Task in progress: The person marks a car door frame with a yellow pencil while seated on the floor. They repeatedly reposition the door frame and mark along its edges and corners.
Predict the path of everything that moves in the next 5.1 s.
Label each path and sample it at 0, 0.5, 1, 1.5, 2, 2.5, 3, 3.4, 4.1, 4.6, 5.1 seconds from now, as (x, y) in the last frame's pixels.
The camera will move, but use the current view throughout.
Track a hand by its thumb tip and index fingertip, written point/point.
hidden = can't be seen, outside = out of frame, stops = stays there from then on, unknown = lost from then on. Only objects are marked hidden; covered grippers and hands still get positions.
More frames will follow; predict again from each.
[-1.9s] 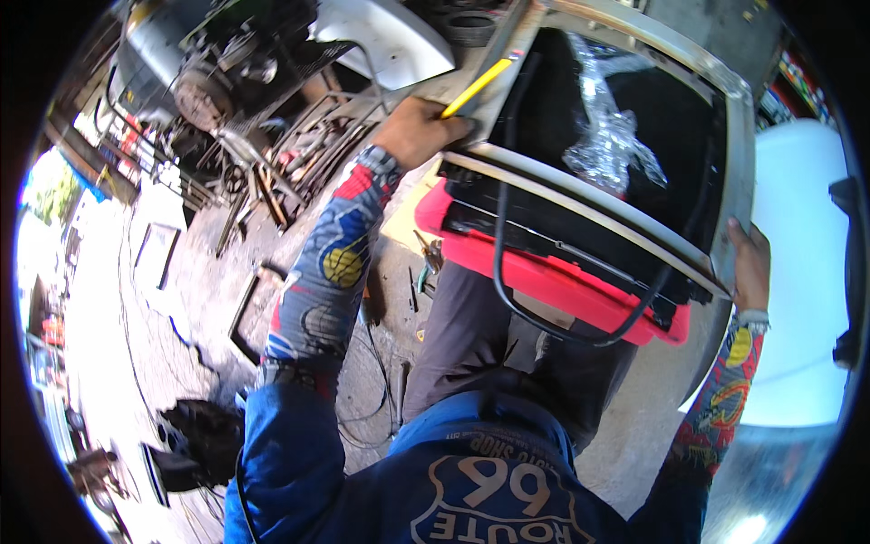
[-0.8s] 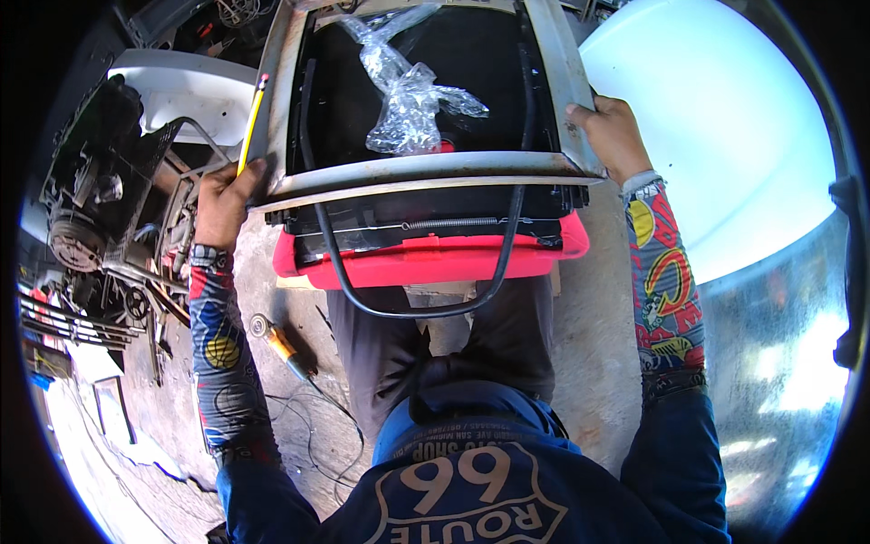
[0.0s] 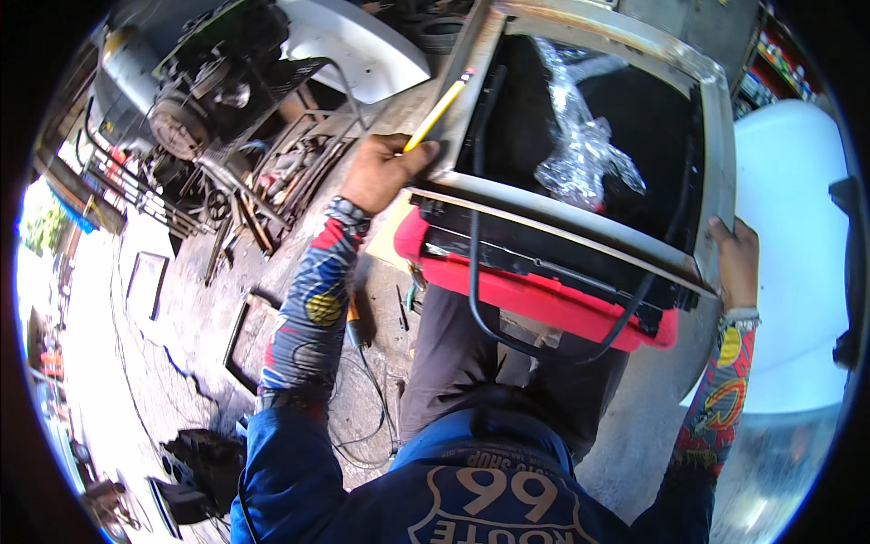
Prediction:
yellow pencil: (438, 112) (447, 110) (458, 100) (446, 98) (412, 97) (402, 100) (434, 98) (448, 93) (422, 88) (437, 89) (422, 87)
square welded metal frame: (585, 122) (579, 125) (585, 125) (576, 128) (591, 134) (596, 140) (585, 129) stops
left hand: (433, 149)/(420, 169) (445, 149)/(434, 160) (447, 148)/(440, 156) (444, 150)/(431, 152) (418, 148)/(417, 147) (403, 146)/(405, 141) (432, 147)/(420, 155) (443, 135)/(422, 141) (419, 132)/(418, 133) (434, 135)/(425, 138) (420, 130)/(420, 135)
right hand: (714, 216)/(710, 225) (722, 215)/(721, 226) (726, 214)/(725, 230) (724, 215)/(724, 226) (712, 213)/(716, 226) (706, 210)/(709, 220) (716, 215)/(718, 222) (721, 202)/(719, 209) (764, 307)/(740, 275) (759, 295)/(735, 262) (715, 200)/(723, 218)

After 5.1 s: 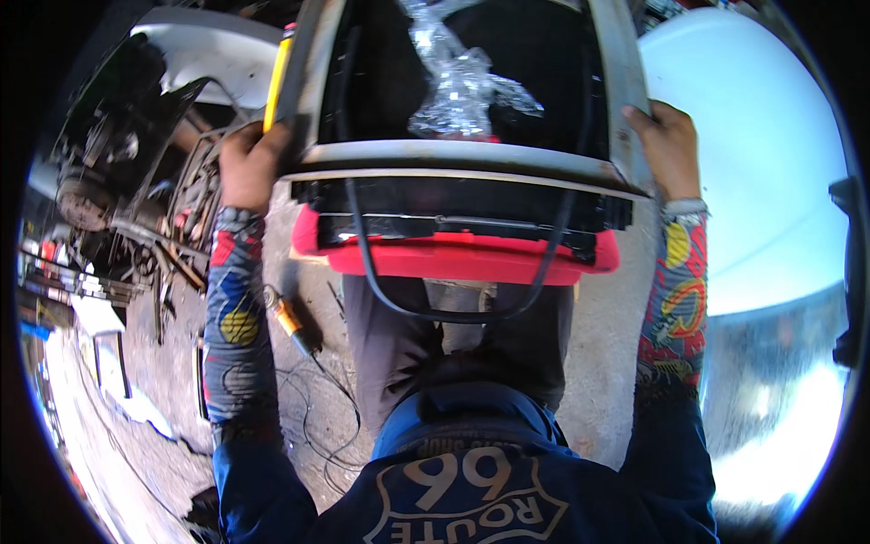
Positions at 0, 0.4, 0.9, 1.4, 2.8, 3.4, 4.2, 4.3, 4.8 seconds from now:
yellow pencil: (277, 79) (274, 78) (290, 78) (295, 82) (306, 72) (309, 74) (292, 77) (286, 80) (272, 84)
square welded metal frame: (459, 68) (476, 70) (457, 57) (454, 47) (466, 59) (459, 62) (461, 54) (460, 61) (479, 65)
left hand: (284, 123)/(288, 128) (279, 126)/(282, 126) (292, 126)/(291, 139) (306, 126)/(304, 141) (318, 113)/(316, 130) (320, 116)/(316, 134) (302, 119)/(299, 145) (296, 120)/(294, 148) (275, 128)/(283, 129)
right hand: (629, 107)/(642, 125) (629, 111)/(638, 125) (638, 112)/(637, 116) (646, 114)/(643, 116) (657, 113)/(655, 117) (655, 112)/(654, 115) (643, 116)/(643, 119) (639, 115)/(638, 118) (626, 112)/(627, 116)

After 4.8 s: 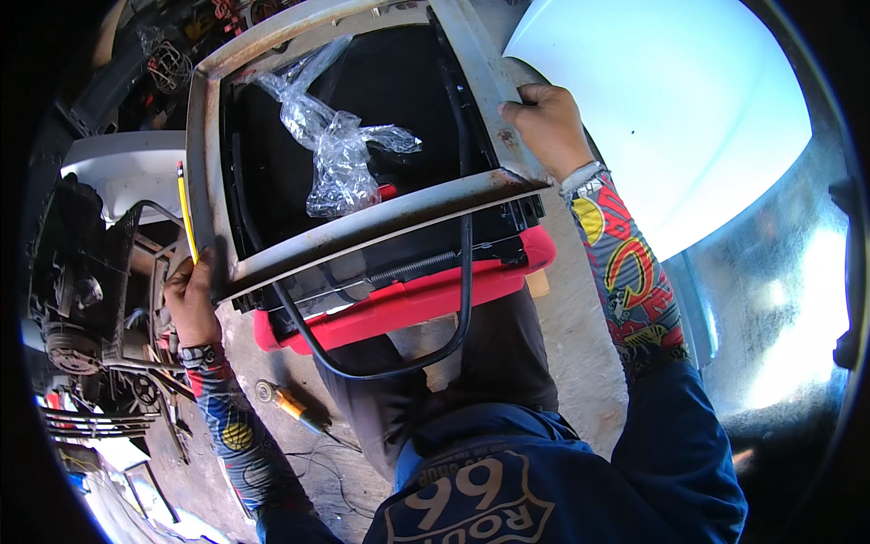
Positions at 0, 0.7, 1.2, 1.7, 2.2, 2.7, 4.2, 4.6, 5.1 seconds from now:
yellow pencil: (186, 214) (189, 221) (200, 211) (166, 241) (223, 377) (232, 358) (267, 337) (248, 345) (241, 345)
square welded metal frame: (347, 129) (346, 129) (322, 130) (369, 101) (379, 92) (391, 85) (324, 127) (313, 139) (313, 138)
left hand: (203, 253)/(211, 249) (209, 253)/(214, 253) (224, 242)/(232, 251) (184, 250)/(209, 260) (217, 336)/(224, 324) (245, 320)/(237, 315) (252, 286)/(233, 280) (248, 293)/(231, 282) (245, 296)/(231, 284)
right hand: (505, 107)/(510, 109) (512, 108)/(517, 113) (525, 94)/(526, 93) (533, 90)/(534, 88) (539, 86)/(541, 86) (544, 83)/(551, 81) (552, 87)/(555, 89) (538, 95)/(546, 98) (523, 98)/(522, 97)

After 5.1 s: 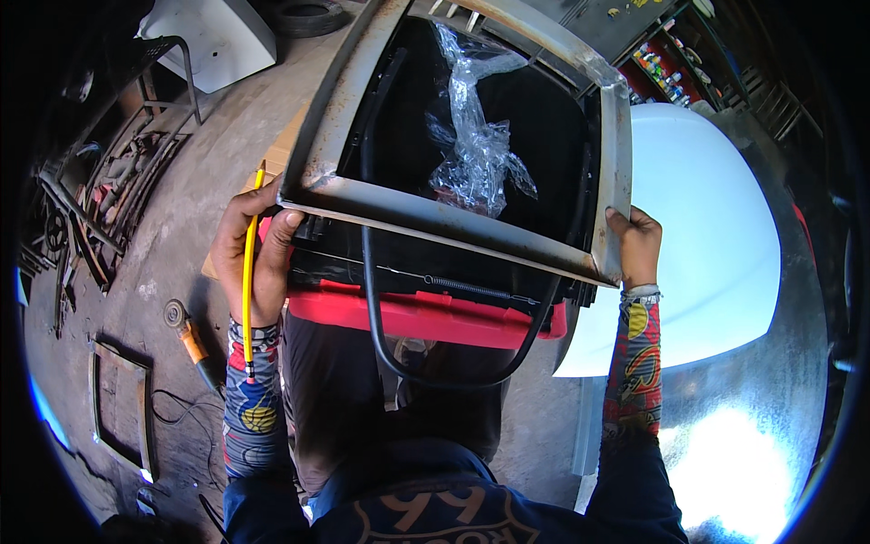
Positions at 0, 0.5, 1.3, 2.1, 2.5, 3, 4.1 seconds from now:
yellow pencil: (249, 267) (241, 266) (229, 266) (213, 270) (213, 252) (211, 245) (208, 239)
square welded metal frame: (476, 122) (471, 131) (484, 142) (497, 125) (504, 121) stops
left hand: (294, 213)/(283, 188) (285, 214)/(270, 192) (273, 209)/(263, 194) (264, 230)/(274, 213) (292, 228)/(286, 214) (290, 222)/(291, 209) (294, 220)/(293, 209)

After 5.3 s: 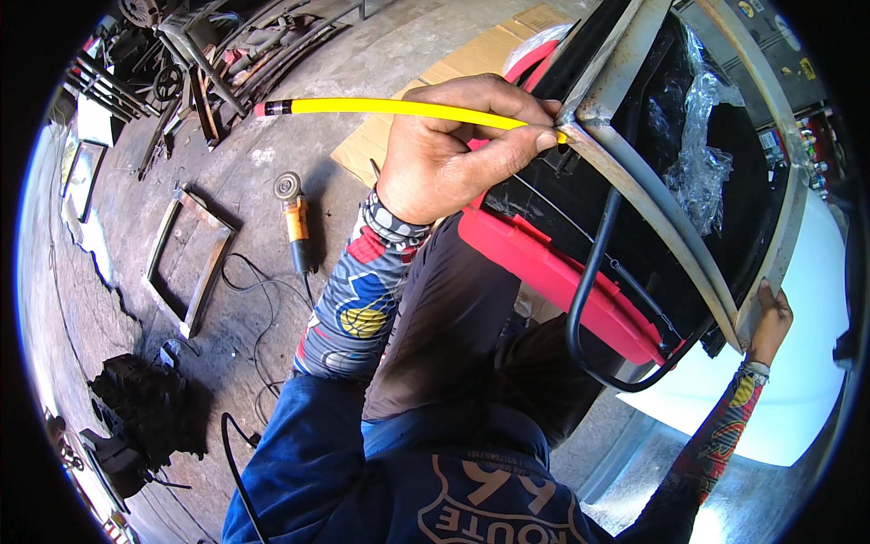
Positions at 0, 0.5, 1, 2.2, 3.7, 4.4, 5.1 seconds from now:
yellow pencil: (412, 109) (410, 105) (411, 100) (416, 94) (653, 356) (659, 350) (657, 348)
square welded metal frame: (700, 143) (699, 141) (700, 141) (698, 147) (703, 157) (709, 170) (712, 170)
left hand: (539, 143)/(546, 133) (547, 145)/(547, 132) (540, 140)/(545, 129) (539, 135)/(543, 128) (673, 334)/(698, 339) stops
right hand: (767, 280)/(764, 281) (767, 280)/(764, 281) (767, 280)/(765, 279) (766, 281)/(765, 281) (750, 253)/(745, 251) stops

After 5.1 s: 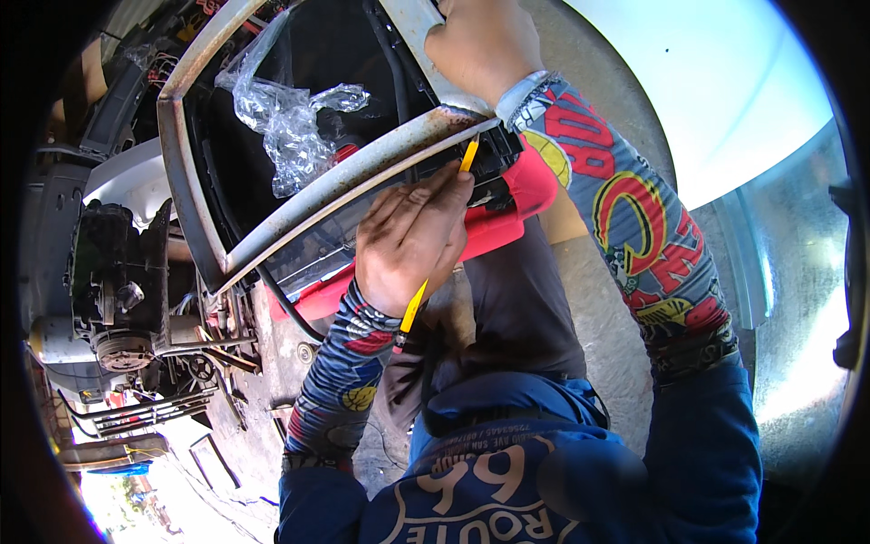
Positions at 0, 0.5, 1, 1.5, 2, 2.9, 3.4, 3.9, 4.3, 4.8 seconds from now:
square welded metal frame: (299, 106) (291, 100) (290, 102) (289, 94) stops
right hand: (449, 19)/(458, 25) (447, 36)/(454, 36) (445, 32)/(451, 30) (451, 37)/(455, 38) (446, 36)/(450, 36) (439, 35)/(444, 36) (436, 34)/(441, 36) (428, 38)/(439, 34) (433, 33)/(441, 33) (437, 33)/(443, 33)

